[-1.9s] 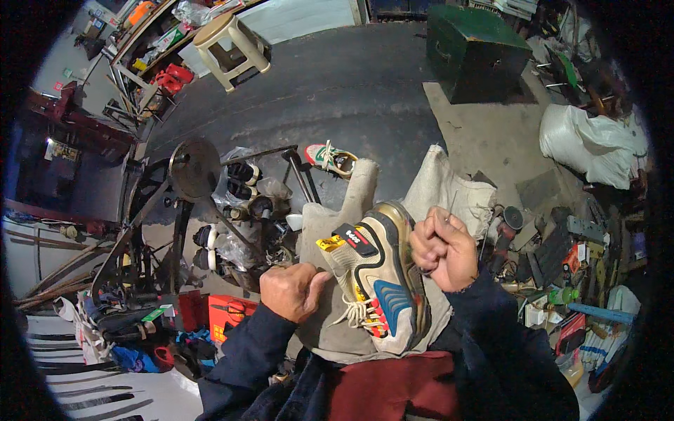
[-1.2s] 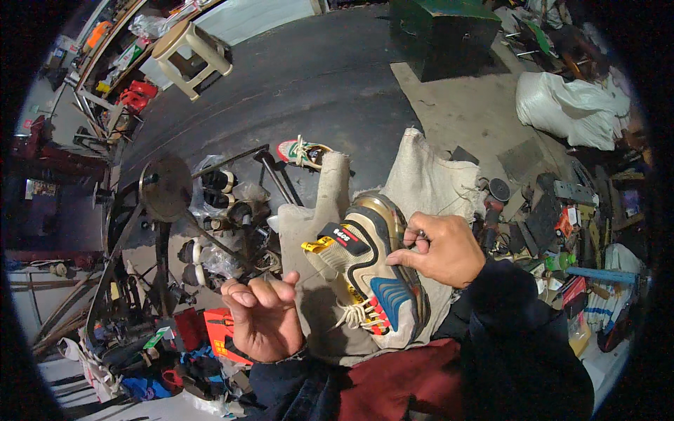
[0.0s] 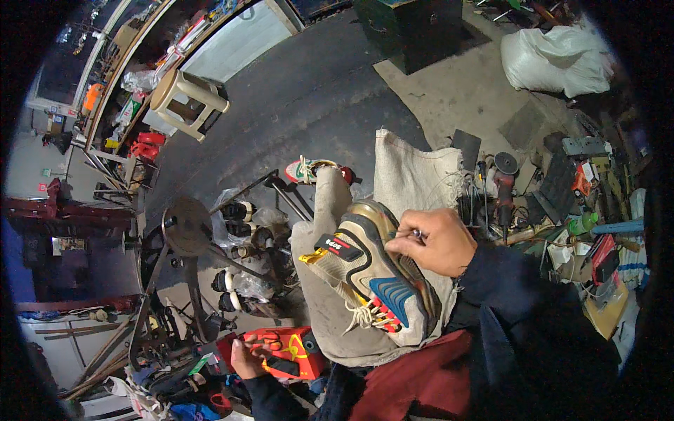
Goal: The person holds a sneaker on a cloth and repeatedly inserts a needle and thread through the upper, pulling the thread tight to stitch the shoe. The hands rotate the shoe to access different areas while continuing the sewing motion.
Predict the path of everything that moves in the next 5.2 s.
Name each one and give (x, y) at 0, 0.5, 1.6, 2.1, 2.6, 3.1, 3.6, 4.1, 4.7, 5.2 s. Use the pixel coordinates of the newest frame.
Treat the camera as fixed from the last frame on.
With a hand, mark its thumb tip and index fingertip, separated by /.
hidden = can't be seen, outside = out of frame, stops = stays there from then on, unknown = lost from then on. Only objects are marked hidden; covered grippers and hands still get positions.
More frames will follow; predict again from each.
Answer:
beige and blue sneaker: (377, 272) (385, 268) (372, 263) (360, 252) (362, 254) (380, 270) stops
metal stitching awl: (414, 234) (404, 238) (393, 244) (396, 244) (397, 231) (424, 238) (407, 242) (389, 244) (392, 237) (457, 237)
dark sewing thread: hidden hidden (416, 216) hidden hidden hidden hidden hidden (421, 195) (422, 232)
left hand: (233, 336)/(245, 338) (341, 295)/(328, 261) (380, 266)/(373, 247) (377, 267)/(375, 251) (377, 264)/(371, 249) (342, 283)/(345, 265) (294, 294)/(304, 296) (363, 263)/(353, 242) (364, 261)/(367, 257) (366, 265)/(361, 255)
right hand: (393, 248)/(409, 241) (429, 259)/(405, 233) (427, 249)/(398, 241) (413, 248)/(398, 242) (393, 244)/(390, 241) (418, 247)/(411, 245) (406, 253)/(401, 243) (401, 250)/(399, 239) (386, 262)/(410, 228) (440, 254)/(459, 236)

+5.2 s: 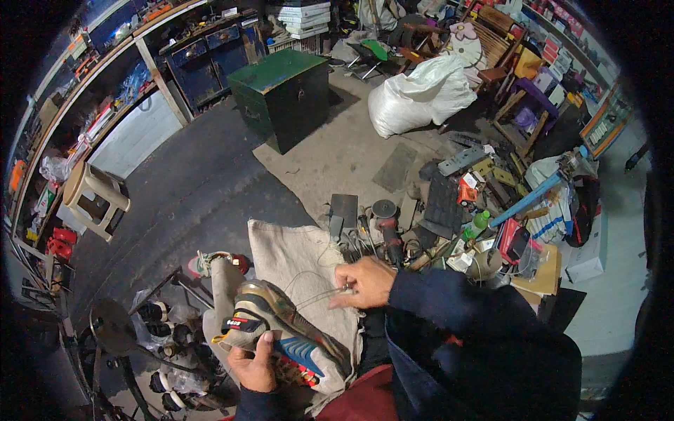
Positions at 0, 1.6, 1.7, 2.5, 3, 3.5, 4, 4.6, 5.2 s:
beige and blue sneaker: (282, 335) (277, 332) (277, 333) (272, 339) (272, 339) (272, 339) (272, 339) (266, 339) (261, 337)
metal stitching awl: (343, 288) (300, 302) (300, 302) (287, 311) (339, 236) (311, 270) (299, 312) (296, 280) (292, 278)
dark sewing thread: (311, 295) (288, 289) (289, 289) (293, 289) (303, 270) (293, 288) (246, 357) (215, 355) (212, 302)
left hand: (268, 334)/(262, 327) (263, 361)/(257, 366) (276, 351)/(269, 350) (265, 323)/(262, 321) (262, 317)/(260, 317) (243, 340)/(250, 331) (244, 365)/(240, 371) (173, 393)/(190, 391) (224, 405)/(243, 416)
right hand: (332, 308)/(346, 287) (291, 326)/(294, 305) (290, 323)/(292, 305) (304, 316)/(302, 314) (350, 220)/(335, 241) (313, 279)/(303, 263) (290, 291)/(295, 310) (285, 285)/(300, 303) (279, 285)/(297, 306)

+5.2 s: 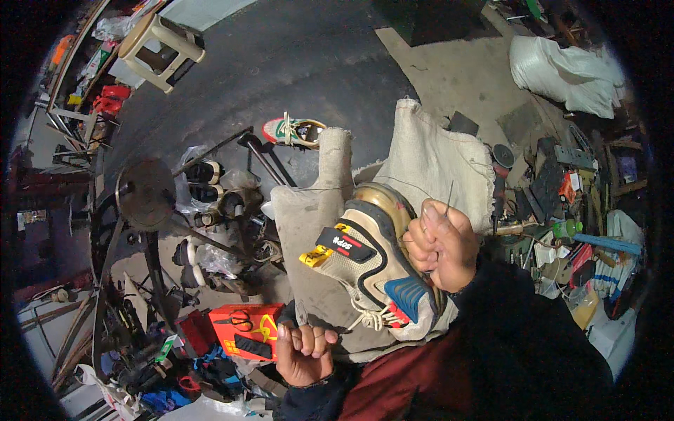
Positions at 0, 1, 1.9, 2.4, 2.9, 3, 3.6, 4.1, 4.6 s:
beige and blue sneaker: (379, 263) (389, 294) (398, 271) stops
metal stitching awl: (449, 200) (426, 286) (366, 262) (358, 274) (338, 311) (330, 312) (348, 295) (450, 227) (525, 159)
dark sewing thread: (316, 189) (294, 348) (344, 320) (289, 342) (257, 357) (246, 350) (323, 298) (271, 339) (295, 303)
left hand: (273, 326)/(293, 345) (363, 361)/(349, 360) (357, 371)/(351, 371) (264, 378)/(273, 363) (206, 396)/(176, 387) (194, 398)/(169, 390) (318, 302)/(313, 288) (224, 358)/(226, 354) (227, 331)/(232, 327)
right hand: (430, 201)/(436, 236) (390, 288)/(379, 278) (344, 269)/(356, 269) (327, 282)/(334, 283) (320, 325)/(300, 304) (324, 324)/(299, 302) (333, 311)/(315, 290) (376, 251)/(383, 253) (521, 141)/(519, 165)

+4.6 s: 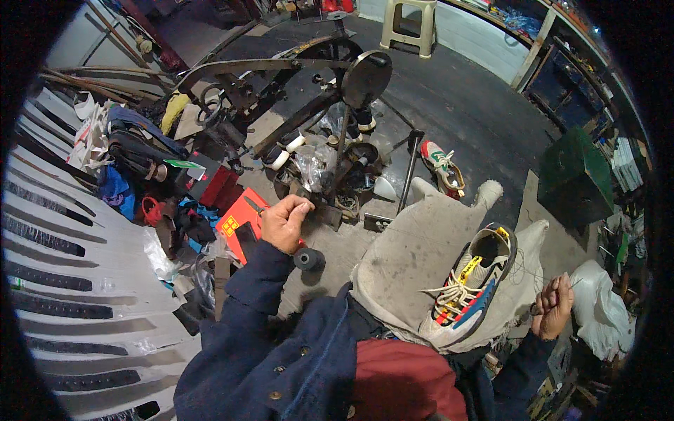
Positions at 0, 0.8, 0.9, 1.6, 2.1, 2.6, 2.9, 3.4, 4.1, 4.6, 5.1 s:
metal stitching awl: (564, 286) (558, 321) (558, 323) (558, 324) (563, 315) (563, 313) (558, 311) (507, 288) (503, 283) (534, 337) (501, 280)
dark sewing thread: (405, 240) (521, 284) (520, 280) (425, 241) (414, 246) (394, 261) (406, 255) (462, 265) (528, 275) (489, 296) (534, 297)
left hand: (308, 206)/(313, 209) (447, 285)/(458, 269) (457, 288)/(462, 271) (373, 221)/(373, 219) (321, 209)/(324, 208) (250, 213)/(250, 213) (274, 219)/(272, 208) (455, 284)/(471, 255) (452, 240)/(453, 212) (475, 278)/(474, 258) (461, 274)/(454, 266)
right hand: (569, 276)/(559, 287) (588, 293)/(578, 307) (588, 294)/(578, 309) (586, 299)/(579, 311) (587, 295)/(578, 308) (588, 292)/(582, 304) (585, 286)/(577, 294) (482, 282)/(485, 283) (494, 282)/(499, 280) (530, 334)/(530, 337) (496, 285)/(500, 274)

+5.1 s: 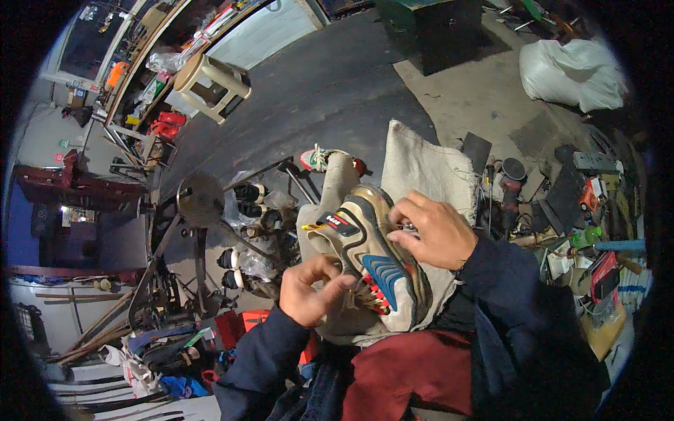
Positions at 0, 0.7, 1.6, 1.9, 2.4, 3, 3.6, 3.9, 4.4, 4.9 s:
beige and blue sneaker: (373, 259) (372, 256) (379, 250) (377, 245) (380, 247) (383, 252) stops
metal stitching awl: (406, 226) (399, 243) (393, 237) (392, 237) (411, 235) (422, 232) (421, 237) (415, 236) (422, 233) (420, 231)
dark sewing thread: (463, 195) (437, 221) hidden hidden hidden hidden hidden hidden hidden hidden
left hand: (348, 275)/(335, 277) (373, 257)/(368, 233) (384, 255)/(378, 227) (388, 253)/(385, 226) (389, 256)/(386, 226) (331, 252)/(355, 247) (330, 262)/(329, 262) (353, 278)/(344, 268) (289, 262)/(301, 269) (351, 256)/(361, 238)
right hand: (405, 237)/(402, 222) (421, 263)/(399, 241) (421, 239)/(404, 240) (413, 240)/(396, 238) (399, 244)/(394, 241) (410, 243)/(403, 242) (418, 241)/(409, 239) (419, 240)/(411, 237) (419, 240)/(411, 237) (412, 242)/(409, 239)

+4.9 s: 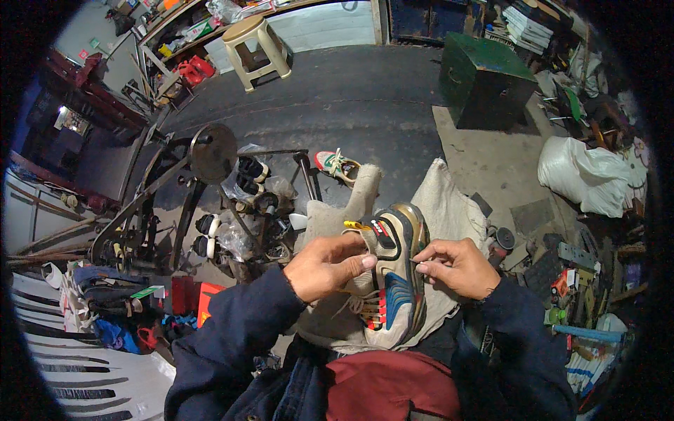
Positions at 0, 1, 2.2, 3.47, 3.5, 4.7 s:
beige and blue sneaker: (394, 274) (407, 263) (386, 272) stops
metal stitching awl: (432, 261) hidden (438, 308) (423, 262) (424, 262) (438, 264)
dark sewing thread: hidden hidden (424, 296) (414, 252) (413, 253) (404, 262)
left hand: (374, 263)/(380, 249) (405, 255)/(401, 261) (400, 259)/(396, 240) (278, 236)/(282, 250) (321, 259)/(323, 261) (309, 258)/(316, 255)
right hand: (423, 268)/(418, 265) (431, 253)/(429, 236) (445, 321)/(446, 336) (398, 276)/(418, 263) (401, 277)/(420, 264) (423, 274)/(427, 260)

